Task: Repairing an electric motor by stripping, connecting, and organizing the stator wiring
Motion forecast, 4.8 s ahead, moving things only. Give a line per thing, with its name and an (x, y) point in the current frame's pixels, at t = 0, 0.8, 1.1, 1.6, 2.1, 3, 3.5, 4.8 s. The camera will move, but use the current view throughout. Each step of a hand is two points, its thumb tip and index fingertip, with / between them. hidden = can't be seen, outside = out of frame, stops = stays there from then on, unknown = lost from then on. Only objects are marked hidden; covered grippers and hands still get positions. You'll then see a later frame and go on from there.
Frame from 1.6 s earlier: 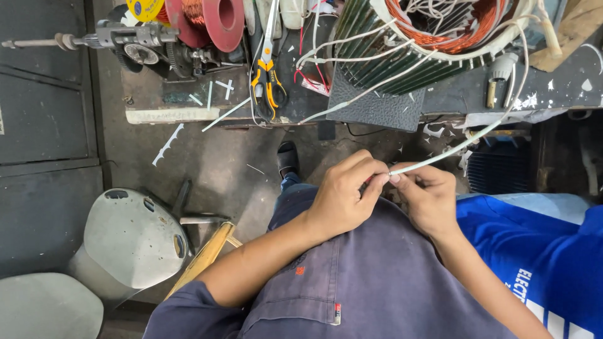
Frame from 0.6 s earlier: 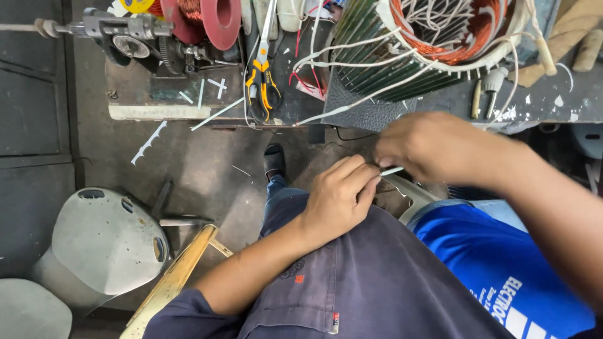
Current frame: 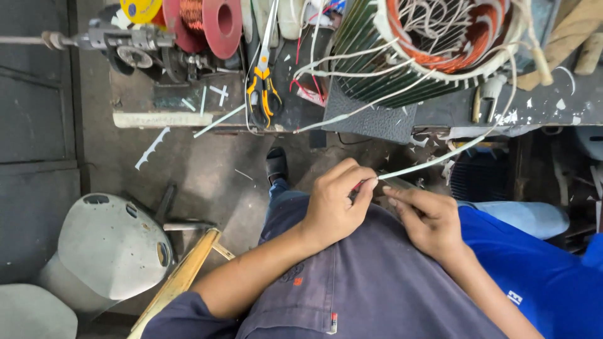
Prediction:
white sleeved stator lead with red wire end: (448, 155) (417, 183) (479, 148) (466, 159) (413, 175) (465, 158) (465, 151) (468, 158)
left hand: (372, 177)/(376, 182) (390, 187)/(390, 191) (386, 185)/(386, 189) (390, 187)/(397, 191) (385, 181)/(387, 184) (389, 182)/(393, 186) (382, 180)/(387, 183) (382, 182)/(388, 186)
right hand: (393, 200)/(384, 194) (433, 175)/(390, 152) (406, 185)/(420, 198) (388, 177)/(381, 175) (433, 180)/(414, 160) (389, 189)/(387, 187) (438, 181)/(435, 174) (391, 164)/(391, 134)

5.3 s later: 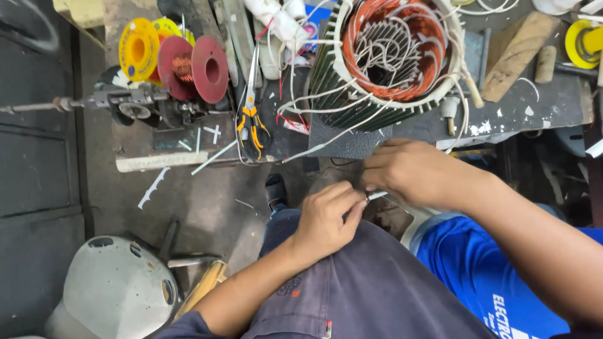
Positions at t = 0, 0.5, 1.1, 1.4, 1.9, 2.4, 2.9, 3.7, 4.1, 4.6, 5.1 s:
white sleeved stator lead with red wire end: (379, 195) (432, 169) (439, 168) (396, 188) (433, 165) (433, 172) (400, 186) (439, 166) (443, 167) (391, 193) (441, 168)
left hand: (362, 200)/(364, 204) (365, 199)/(370, 203) (372, 198)/(379, 194) (373, 192)/(373, 193) (366, 190)/(368, 193) (374, 201)/(380, 204) (370, 195)/(376, 193) (368, 196)/(375, 199) (374, 199)/(382, 200) (369, 199)/(374, 200) (373, 198)/(379, 199)
right hand: (366, 185)/(382, 189) (375, 209)/(364, 209) (385, 182)/(377, 171) (410, 187)/(404, 174) (406, 207)/(405, 219) (377, 181)/(371, 181) (413, 178)/(406, 169) (382, 216)/(375, 216) (394, 209)/(391, 170) (372, 185)/(387, 188) (389, 214)/(381, 214)

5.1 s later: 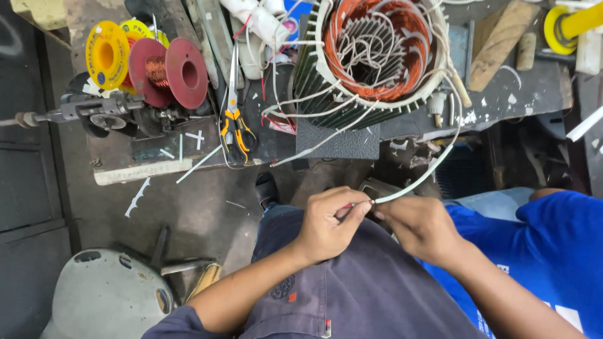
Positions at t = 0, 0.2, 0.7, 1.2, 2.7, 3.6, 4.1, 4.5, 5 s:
white sleeved stator lead with red wire end: (433, 168) (430, 164) (383, 191) (432, 159) (423, 162) (436, 166) (440, 163) (444, 169) (441, 173)
left hand: (367, 203)/(373, 204) (367, 202)/(374, 203) (361, 199)/(366, 196) (364, 196)/(367, 200) (370, 198)/(374, 197) (374, 204)/(373, 186) (383, 177)/(388, 176) (394, 212)/(403, 195) (405, 225)/(413, 207)
right hand: (383, 216)/(375, 216) (369, 192)/(361, 194) (386, 179)/(372, 180) (390, 213)/(388, 215) (368, 189)/(364, 185) (379, 196)/(376, 192) (385, 195)/(384, 189) (403, 211)/(410, 203) (404, 211)/(400, 218)

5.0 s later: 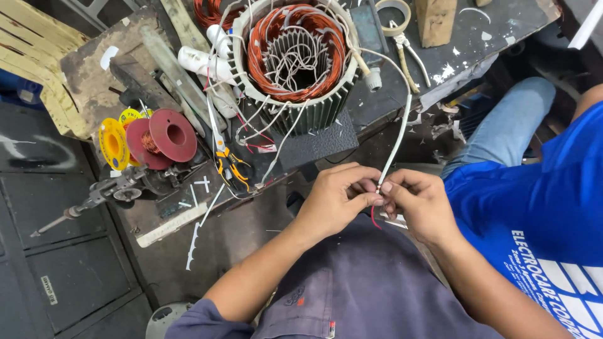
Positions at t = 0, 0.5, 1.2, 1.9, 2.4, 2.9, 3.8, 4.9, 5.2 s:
left hand: (381, 197)/(383, 178) (378, 195)/(380, 182) (379, 196)/(377, 175) (371, 189)/(372, 175) (371, 187)/(373, 172) (373, 181)/(374, 166) (373, 182)/(377, 171) (381, 178)/(381, 169) (380, 180)/(381, 173)
right hand: (384, 184)/(382, 192) (387, 181)/(385, 186) (380, 188)/(377, 183) (373, 182)/(374, 191) (374, 184)/(370, 180) (385, 175)/(382, 187) (400, 241)/(401, 250) (389, 176)/(388, 188) (397, 180)/(396, 171)

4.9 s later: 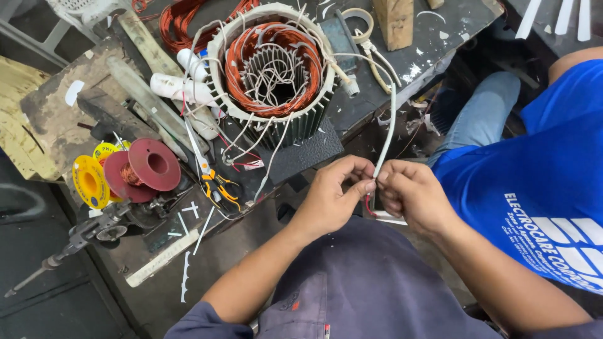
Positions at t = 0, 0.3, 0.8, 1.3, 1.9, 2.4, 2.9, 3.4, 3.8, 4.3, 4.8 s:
white sleeved stator lead with red wire end: (390, 132) (389, 129) (387, 125) (389, 125) (389, 127) (388, 125) (391, 128) (389, 127) (390, 123) (392, 115) (392, 110)
right hand: (381, 176)/(382, 188) (390, 179)/(389, 170) (378, 171)/(379, 186) (379, 173)/(378, 179) (378, 181)/(374, 179) (384, 182)/(384, 179) (382, 177)/(381, 191) (383, 183)/(380, 182) (383, 177)/(383, 189) (381, 170)/(378, 172) (384, 82)/(394, 60)

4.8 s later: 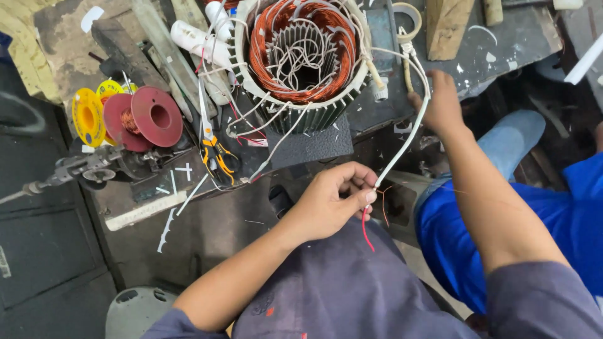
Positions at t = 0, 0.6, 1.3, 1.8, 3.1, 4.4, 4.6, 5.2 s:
white sleeved stator lead with red wire end: (415, 130) (430, 123) (430, 111) (430, 110) (420, 123) (420, 132) stops
cream-handled pliers: (410, 57) (474, 143) (450, 173) (443, 175) (477, 159) (403, 81) stops
left hand: (373, 192)/(376, 183) (393, 188)/(401, 173) (397, 167)/(405, 155) (393, 167)/(401, 156) (375, 180)/(388, 168) (386, 188)/(391, 177) (388, 189)/(392, 177) (383, 187)/(385, 178)
right hand: (412, 94)/(430, 73) (442, 159)/(439, 159) (471, 203)/(457, 194) (464, 204)/(460, 201) (486, 182)/(483, 195) (404, 184)/(407, 175) (400, 189)/(400, 185) (395, 188)/(393, 200)

